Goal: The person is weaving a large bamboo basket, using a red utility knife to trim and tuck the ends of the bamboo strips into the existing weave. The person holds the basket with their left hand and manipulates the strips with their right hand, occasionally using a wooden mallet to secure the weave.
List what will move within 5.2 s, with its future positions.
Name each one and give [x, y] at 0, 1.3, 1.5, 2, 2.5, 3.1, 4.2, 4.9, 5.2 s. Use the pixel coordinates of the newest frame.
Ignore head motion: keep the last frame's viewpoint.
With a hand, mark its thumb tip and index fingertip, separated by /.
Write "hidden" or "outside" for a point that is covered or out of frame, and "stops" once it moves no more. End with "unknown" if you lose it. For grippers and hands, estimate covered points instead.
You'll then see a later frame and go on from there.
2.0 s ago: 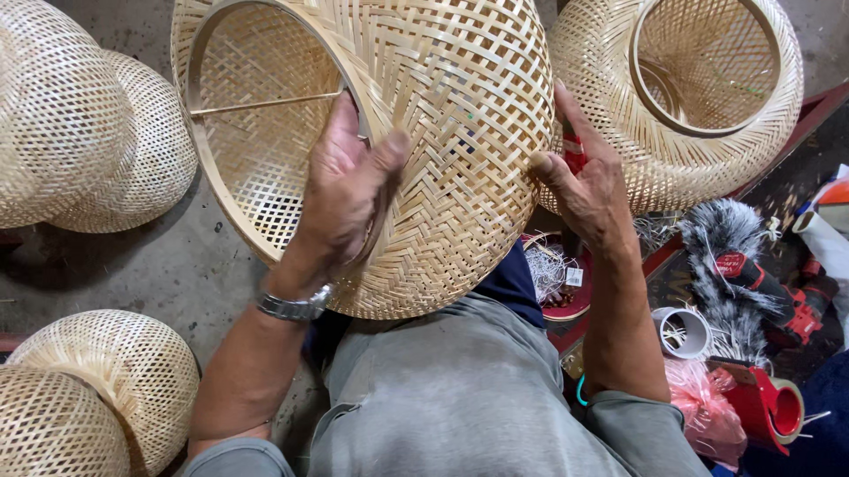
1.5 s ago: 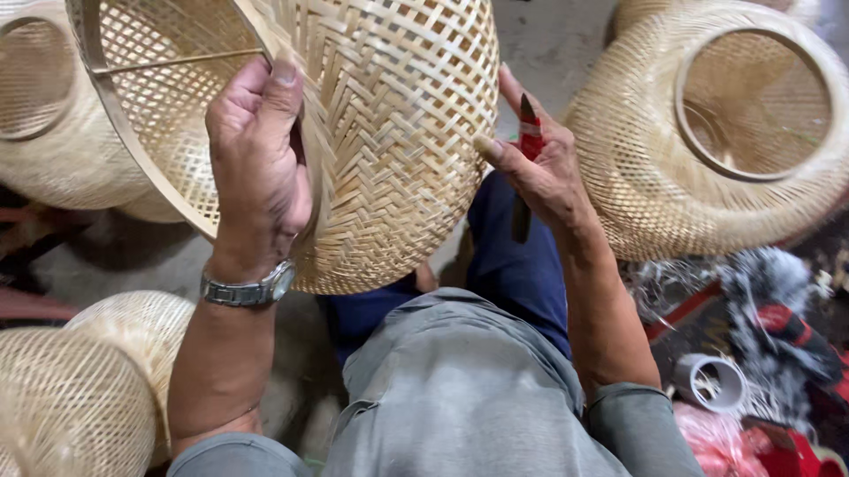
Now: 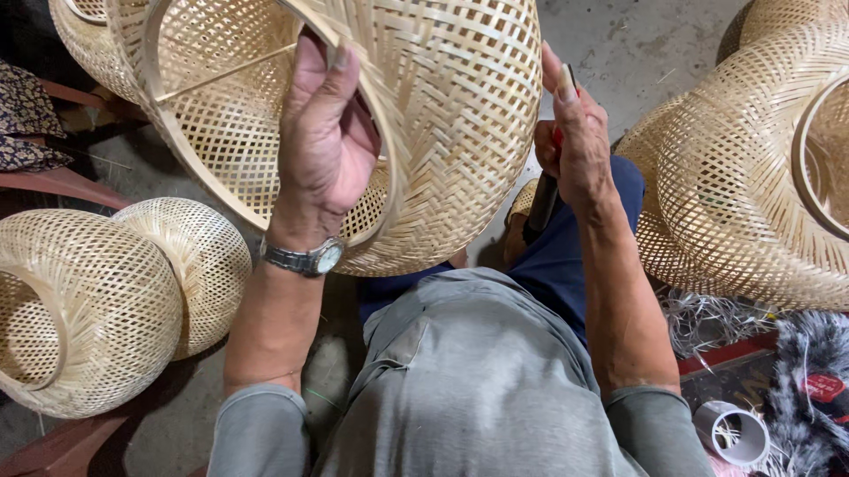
woven bamboo basket with crossbar: [338, 106] [269, 92] [270, 92] [295, 93] [284, 96] [283, 97] [292, 84] [306, 85] [305, 85]
red-taped knife with long wooden handle: [557, 139] [511, 159] [503, 163] [506, 181] [487, 157] [490, 145] [515, 162] [489, 163] [487, 161]
left hand: [343, 58]/[350, 14] [345, 54]/[344, 29] [357, 80]/[317, 24] [415, 111]/[332, 47] [423, 117]/[343, 58] [441, 120]/[362, 65] [431, 113]/[354, 49] [441, 121]/[420, 97] [442, 121]/[421, 94]
right hand: [565, 86]/[540, 44] [518, 173]/[516, 137] [492, 172]/[505, 123] [464, 186]/[461, 127] [478, 165]/[494, 165] [485, 152]/[516, 168] [505, 166]/[523, 170] [485, 174]/[513, 179] [485, 176]/[511, 178]

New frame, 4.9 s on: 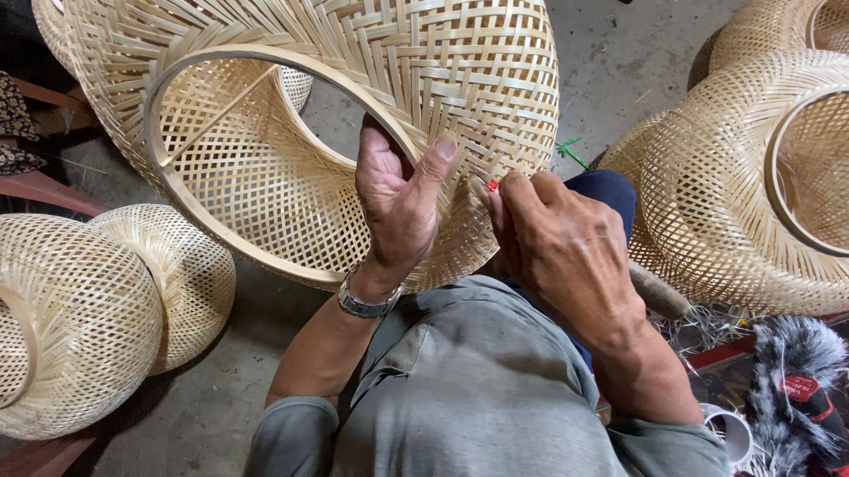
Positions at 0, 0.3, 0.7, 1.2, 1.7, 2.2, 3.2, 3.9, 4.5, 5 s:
woven bamboo basket with crossbar: [312, 109] [311, 108] [313, 110] [303, 115] [314, 112] [321, 111] [323, 112] [347, 119] [347, 117] [356, 119]
red-taped knife with long wooden handle: [494, 186] [492, 183] [489, 184] [494, 176] [522, 212] [531, 210] [518, 209] [531, 222] [525, 219] [580, 202]
left hand: [447, 144]/[425, 120] [448, 144]/[426, 117] [447, 146]/[426, 123] [449, 152]/[432, 137] [439, 145]/[420, 123] [441, 141]/[425, 119] [427, 132]/[427, 114] [431, 144]/[426, 110] [433, 139]/[428, 111] [442, 141]/[430, 104]
right hand: [491, 196]/[516, 201] [489, 198]/[515, 199] [487, 200]/[513, 201] [493, 191]/[516, 200] [491, 215]/[496, 177] [471, 195]/[488, 161] [463, 198]/[483, 164] [476, 198]/[493, 168] [474, 204]/[489, 168] [528, 185]/[569, 134]

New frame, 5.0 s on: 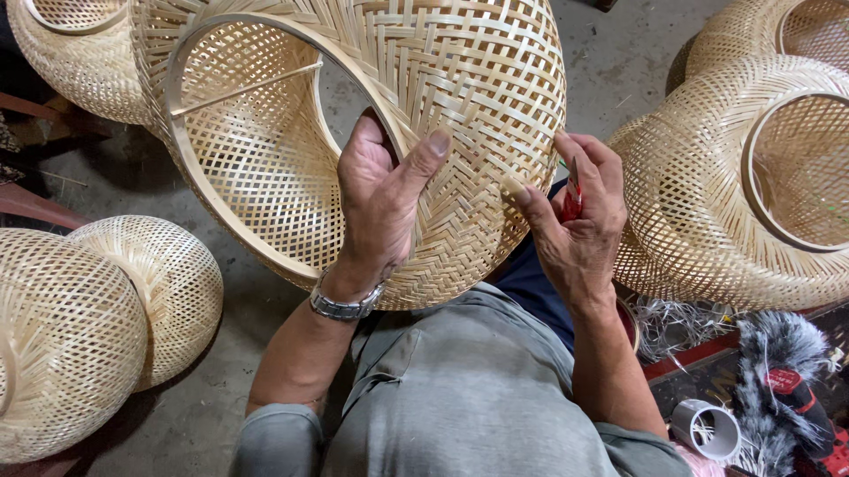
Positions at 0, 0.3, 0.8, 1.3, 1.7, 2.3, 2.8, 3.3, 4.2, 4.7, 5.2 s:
woven bamboo basket with crossbar: [352, 119] [355, 119] [338, 114] [325, 115] [325, 114] [359, 123] [398, 111] [294, 85] [293, 89] [304, 88] [340, 93]
red-taped knife with long wooden handle: [572, 201] [577, 202] [516, 203] [515, 186] [507, 188] [601, 178] [594, 165] [524, 190] [548, 203] [553, 121] [556, 125]
left hand: [436, 141]/[425, 105] [445, 128]/[427, 93] [442, 127]/[423, 98] [447, 137]/[425, 114] [423, 137]/[426, 137] [382, 127]/[426, 114] outside [407, 69]/[427, 57] [353, 77]/[365, 62] [386, 109]/[399, 102] [373, 68]/[367, 41]
right hand: [521, 186]/[560, 136] [529, 186]/[569, 132] [501, 215]/[539, 147] [515, 196]/[545, 124] [490, 203]/[522, 124] [599, 135]/[615, 74] [548, 150]/[586, 99] [490, 184]/[500, 147] [521, 186]/[520, 167] [483, 142]/[575, 51] [475, 160]/[570, 58]

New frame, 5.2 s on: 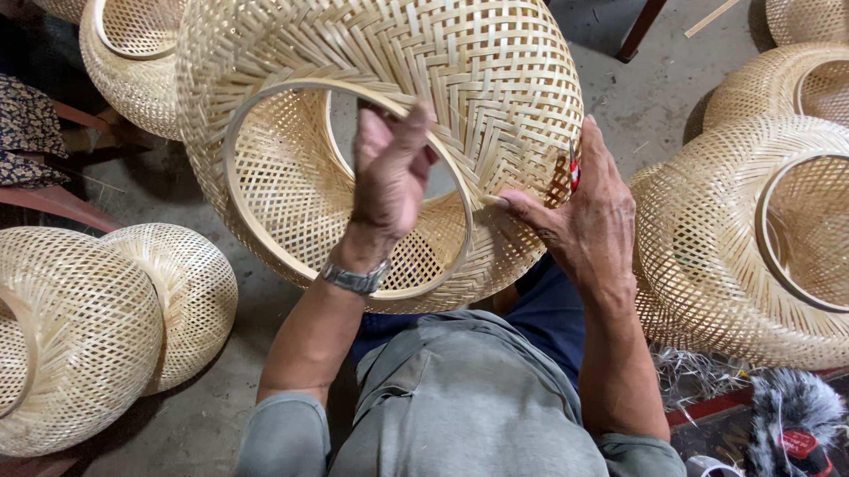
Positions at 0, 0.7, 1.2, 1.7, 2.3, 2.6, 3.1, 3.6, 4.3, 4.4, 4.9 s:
woven bamboo basket with crossbar: [381, 133] [370, 152] [369, 153] [370, 156] [378, 162] [380, 164] [383, 163] [390, 163] [431, 178] stops
red-taped knife with long wooden handle: [574, 172] [558, 238] [568, 244] [589, 228] [539, 217] [532, 218] [525, 217] [522, 221] [516, 248] [518, 252] [527, 257]
left hand: [415, 113]/[409, 90] [466, 193]/[460, 141] [486, 213]/[464, 151] [490, 211]/[472, 151] [494, 223]/[482, 154] [494, 226]/[480, 154] [493, 230]/[477, 156] [487, 232]/[480, 163] [470, 240]/[474, 205] [471, 244]/[476, 213] [469, 260]/[484, 212]
right hand: [497, 198]/[589, 114] [498, 242]/[568, 186] [543, 237]/[577, 191] [575, 239]/[584, 207] [568, 232]/[562, 211] [567, 232]/[549, 200] [556, 236]/[537, 199] [548, 246]/[532, 207] [556, 284]/[534, 230] [562, 283]/[547, 246] [558, 271]/[564, 252]

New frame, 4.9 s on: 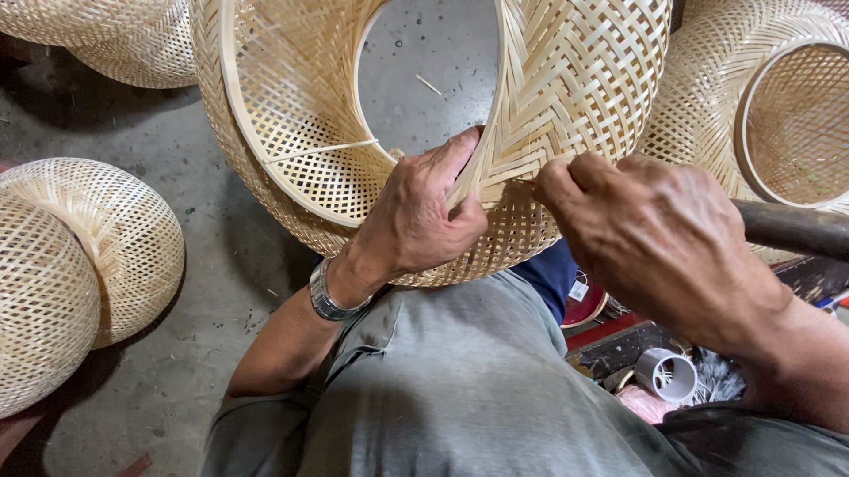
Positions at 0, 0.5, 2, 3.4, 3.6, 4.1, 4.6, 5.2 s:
woven bamboo basket with crossbar: [427, 95] [428, 97] [425, 99] [422, 97] [422, 96] [424, 95] [429, 93] [431, 42]
red-taped knife with long wooden handle: [535, 187] [525, 206] [555, 209] [557, 176] [585, 164] [704, 82] [692, 89] [687, 70]
left hand: [471, 192]/[491, 133] [475, 195]/[494, 139] [478, 198]/[489, 152] [476, 210]/[491, 156] [479, 210]/[489, 156] [480, 209]/[491, 160] outside outside
right hand: [572, 202]/[577, 180] [567, 236]/[556, 196] [553, 229]/[570, 200] [555, 206]/[546, 121] [558, 200]/[526, 142] [691, 67]/[674, 107] [671, 80]/[655, 105] [675, 37]/outside

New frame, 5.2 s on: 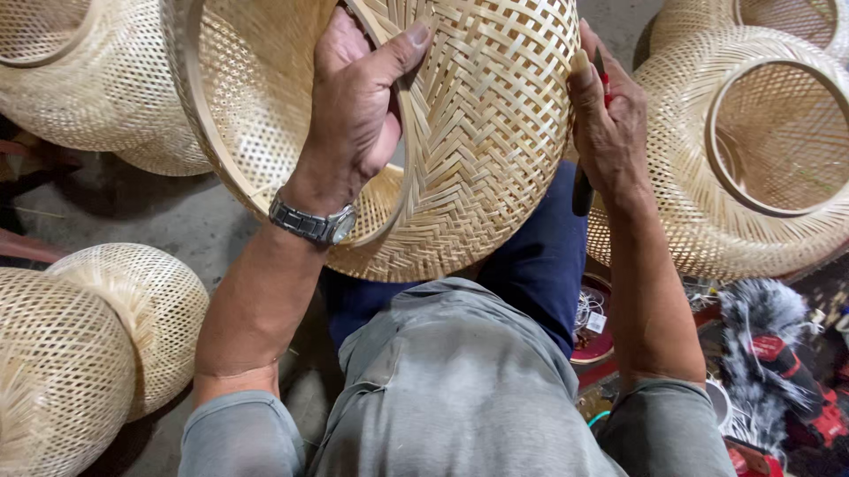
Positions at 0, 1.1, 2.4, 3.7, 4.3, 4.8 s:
woven bamboo basket with crossbar: [378, 99] [224, 107] [242, 107] [262, 97] [296, 113] [300, 113]
red-taped knife with long wooden handle: [602, 90] [444, 167] hidden [453, 139] [535, 160] [503, 147]
left hand: [418, 31]/outside [348, 61]/[296, 27] [331, 74]/[325, 56] [392, 104]/[377, 94] [428, 132]/[376, 70] [448, 138]/[409, 85]
right hand: [576, 66]/[576, 20] [425, 180]/[449, 117] [478, 114]/[479, 74] [448, 164]/[477, 87] [514, 152]/[522, 104] [503, 168]/[503, 109]

